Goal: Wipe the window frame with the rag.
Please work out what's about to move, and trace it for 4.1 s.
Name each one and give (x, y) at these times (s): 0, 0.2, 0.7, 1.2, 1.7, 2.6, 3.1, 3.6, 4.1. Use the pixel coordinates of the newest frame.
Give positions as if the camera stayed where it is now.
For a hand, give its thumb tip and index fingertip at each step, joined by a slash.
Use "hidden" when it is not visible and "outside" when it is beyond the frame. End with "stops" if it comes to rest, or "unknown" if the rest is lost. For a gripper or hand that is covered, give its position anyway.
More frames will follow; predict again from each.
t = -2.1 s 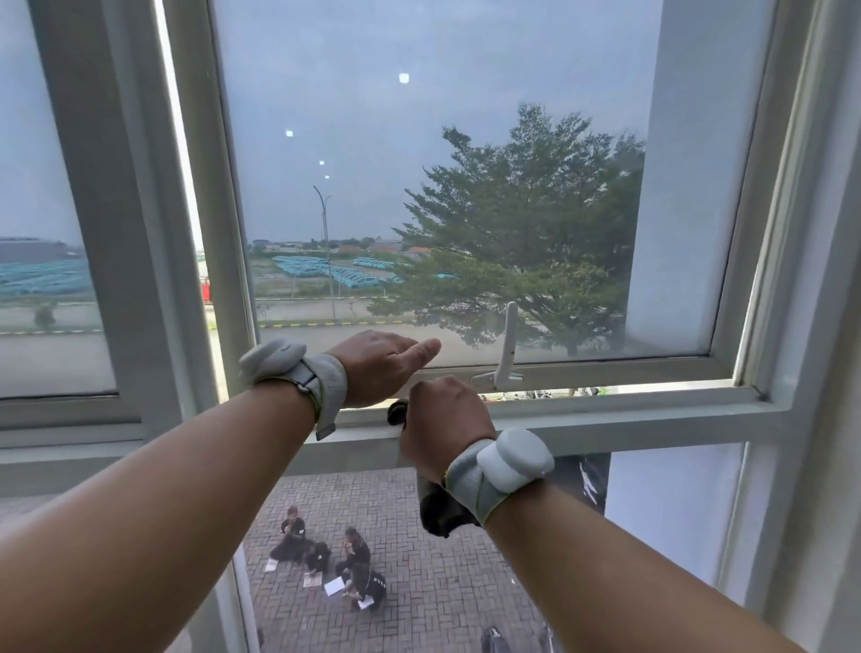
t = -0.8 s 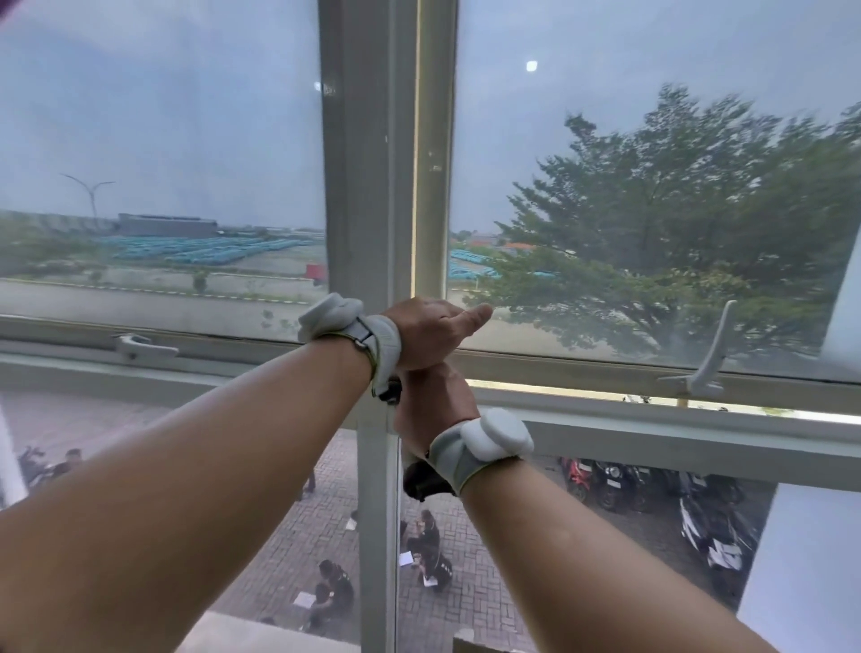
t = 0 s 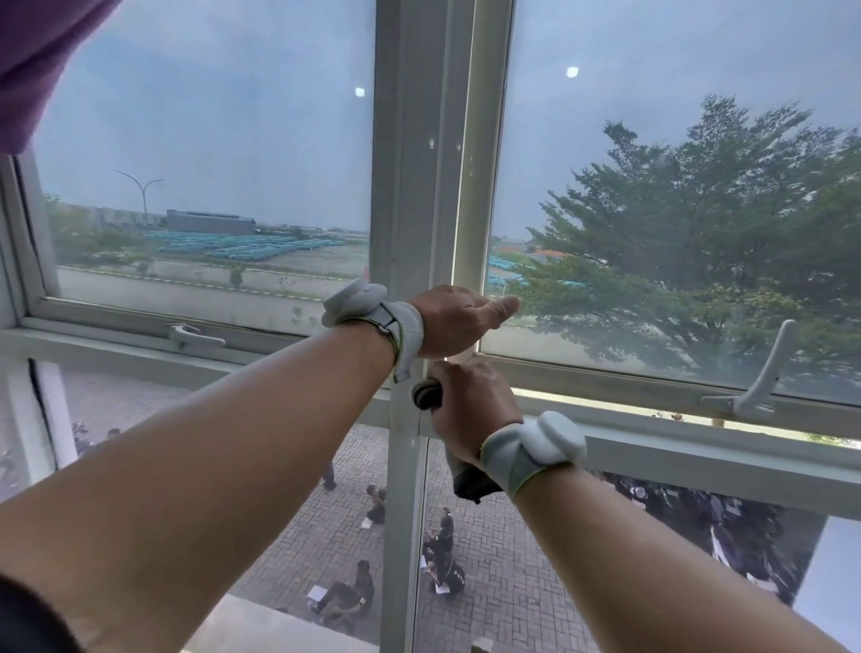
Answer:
grey rag with black trim: (468, 477) (465, 470) (486, 453) (473, 468) (484, 460) (489, 393) (439, 404) (460, 376) (465, 387)
left hand: (515, 297)/(498, 327) (517, 302)/(499, 331) (517, 302)/(496, 334) (524, 298)/(503, 327) (521, 303)/(501, 334) (481, 307)/(458, 328) (449, 335)/(433, 328) (471, 334)/(464, 345) (446, 398)/(446, 382)
right hand: (436, 395)/(431, 381) (435, 390)/(430, 376) (453, 360)/(458, 349) (443, 394)/(432, 378) (451, 379)/(448, 364) (488, 351)/(489, 330) (460, 312)/(463, 333) (473, 346)/(463, 334) (511, 330)/(506, 343)

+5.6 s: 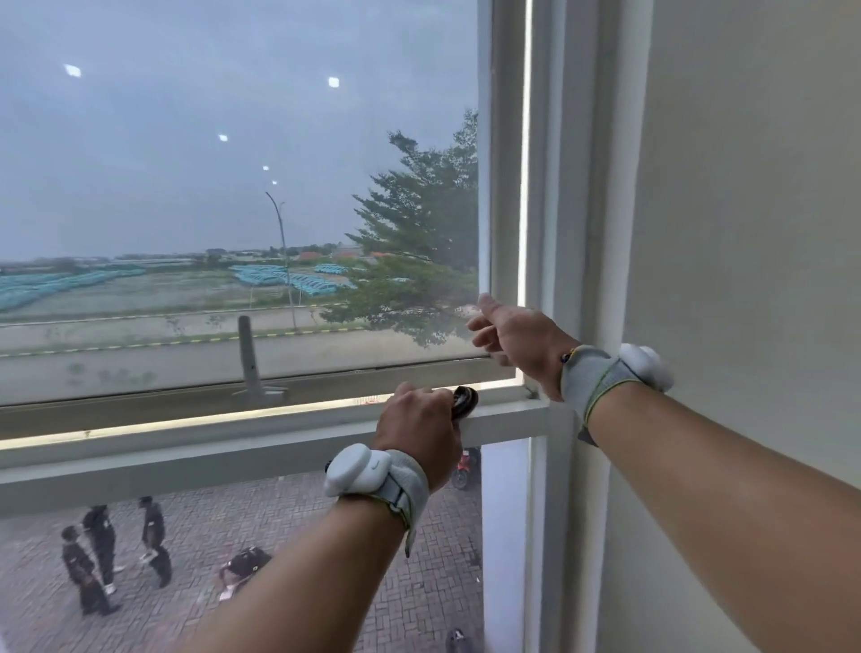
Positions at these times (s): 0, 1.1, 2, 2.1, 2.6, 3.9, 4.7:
grey rag with black trim: (463, 401) (550, 385) (572, 420) (549, 435) (564, 396) (514, 454) (331, 484)
left hand: (458, 401)/(453, 404) (533, 397)/(532, 380) (552, 429)/(556, 418) (537, 437)/(548, 424) (583, 407)/(570, 387) (430, 365)/(427, 375) (262, 382)/(260, 393)
right hand: (484, 289)/(469, 330) (526, 270)/(501, 310) (518, 286)/(499, 314) (519, 303)/(512, 314) (546, 361)/(541, 379) (524, 428)/(528, 413) (345, 450)/(351, 431)

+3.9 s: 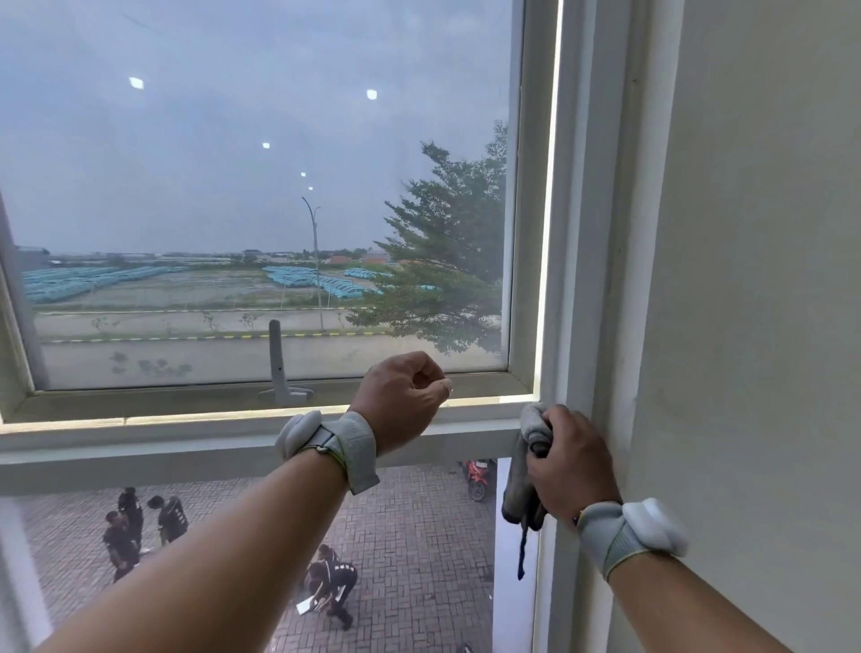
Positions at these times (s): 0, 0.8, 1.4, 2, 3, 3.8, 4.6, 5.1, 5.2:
grey rag with black trim: (525, 471) (344, 486) (174, 502) (5, 515) outside outside outside outside outside
left hand: (445, 378)/(442, 388) (286, 385)/(284, 395) (125, 386)/(124, 399) (20, 380)/(18, 398) outside outside outside outside outside
right hand: (536, 446)/(541, 431) (360, 455)/(366, 437) (196, 465)/(203, 444) (34, 474)/(40, 453) outside outside outside outside (8, 415)/(18, 445)

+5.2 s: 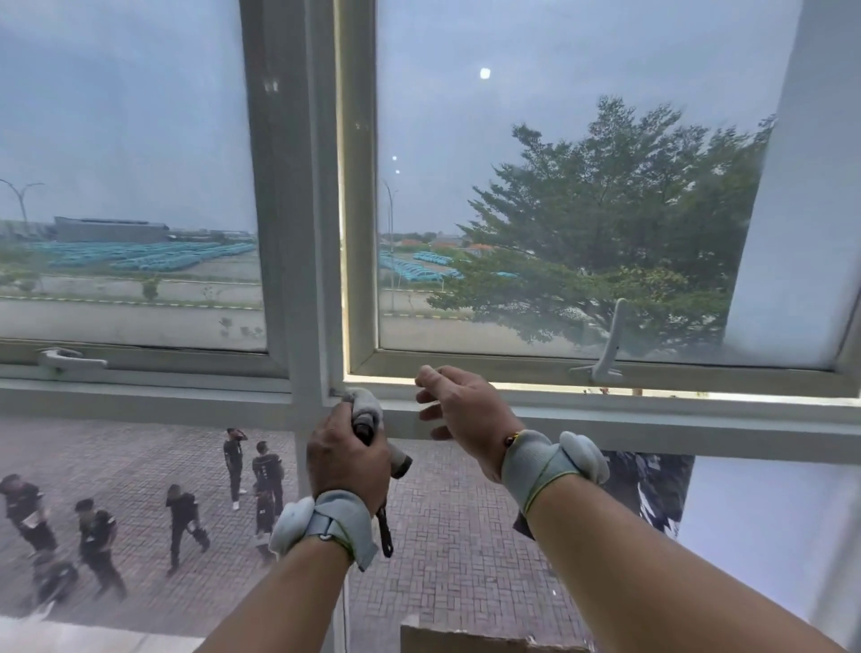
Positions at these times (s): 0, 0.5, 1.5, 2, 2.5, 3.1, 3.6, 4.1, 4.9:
grey rag with black trim: (375, 434) (532, 453) outside outside outside (652, 365) (556, 358) (559, 353) (568, 355)
window sash with white handle: (612, 182) (612, 182) (612, 182) (612, 182) (612, 182) (612, 182) (615, 123) (611, 132) (599, 130)
left hand: (378, 423)/(365, 424) (530, 422)/(520, 432) outside outside outside/(852, 399) (651, 327)/(653, 313) (561, 317)/(550, 310) (569, 313)/(561, 305) (575, 314)/(569, 307)
right hand: (422, 367)/(414, 393) (549, 360)/(544, 396) outside outside outside/(854, 349) (672, 305)/(642, 282) (610, 328)/(599, 323) (623, 331)/(609, 325) (627, 336)/(620, 335)

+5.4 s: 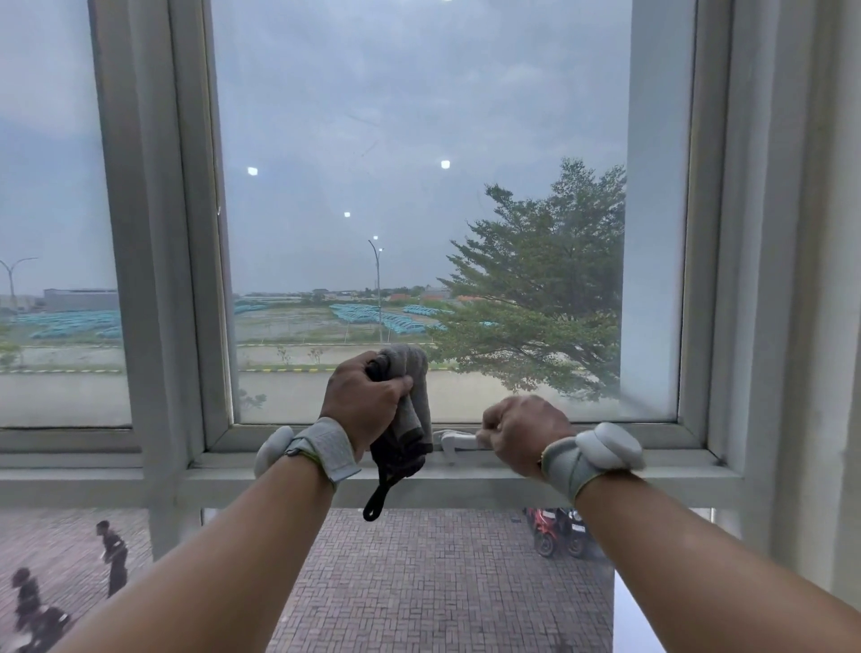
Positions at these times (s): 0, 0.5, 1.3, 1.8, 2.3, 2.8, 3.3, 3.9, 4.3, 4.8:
grey rag with black trim: (405, 417) (427, 428) (347, 471) (141, 443) (132, 409) outside outside outside outside outside
window sash with white handle: (453, 215) (448, 221) (417, 248) stops
window sash with white handle: (56, 222) (56, 222) (56, 222) (56, 222) (56, 222) (56, 222) (56, 222) (56, 222) outside outside
left hand: (408, 380)/(405, 374) (429, 385)/(425, 379) (349, 401)/(358, 422) (126, 374)/(138, 400) (117, 355)/(123, 374) outside outside outside outside outside
right hand: (476, 429)/(486, 437) (479, 432)/(479, 429) (335, 441)/(328, 407) (139, 395)/(153, 390) (118, 371)/(133, 366) outside outside outside outside outside

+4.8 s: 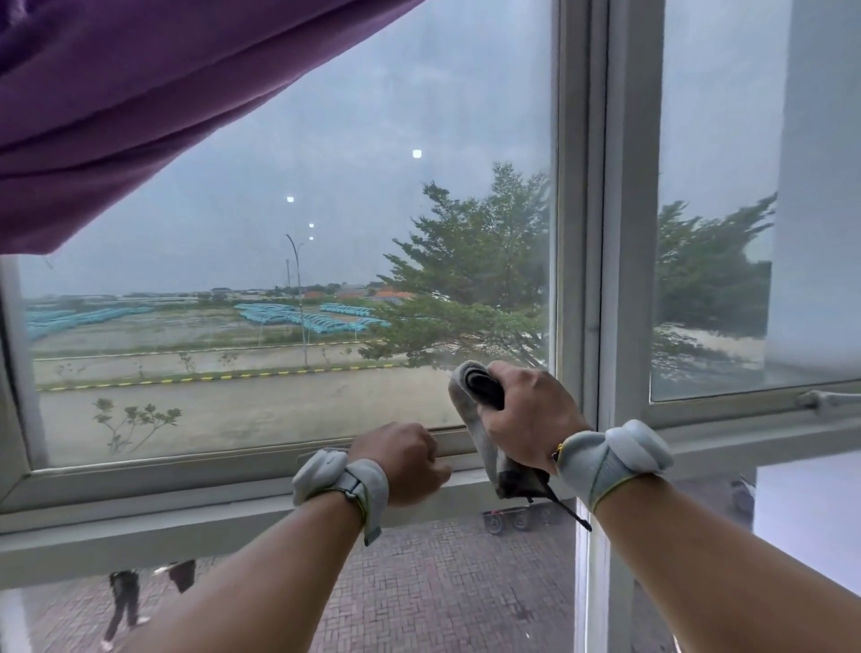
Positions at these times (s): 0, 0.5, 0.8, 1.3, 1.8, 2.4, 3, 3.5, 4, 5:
grey rag with black trim: (486, 431) (475, 444) (472, 449) (463, 446) (539, 438) (578, 437) (565, 488) (507, 522) (452, 537) (247, 589)
window sash with white handle: (296, 229) (299, 245) (299, 245) (290, 247) (285, 255) stops
left hand: (454, 457)/(419, 469) (364, 356)/(357, 389) (351, 355)/(344, 386) (361, 357)/(344, 384) (374, 372)/(362, 348) (472, 406)/(465, 389) (414, 402)/(408, 392) (388, 411)/(386, 401) (348, 422)/(348, 409) (205, 410)/(179, 435)
right hand: (483, 398)/(487, 392) (473, 408)/(476, 403) (469, 413)/(471, 406) (457, 406)/(461, 399) (511, 395)/(524, 402) (595, 422)/(590, 426) (561, 456)/(561, 455) (487, 460)/(489, 463) (426, 463)/(430, 456) (210, 505)/(218, 491)

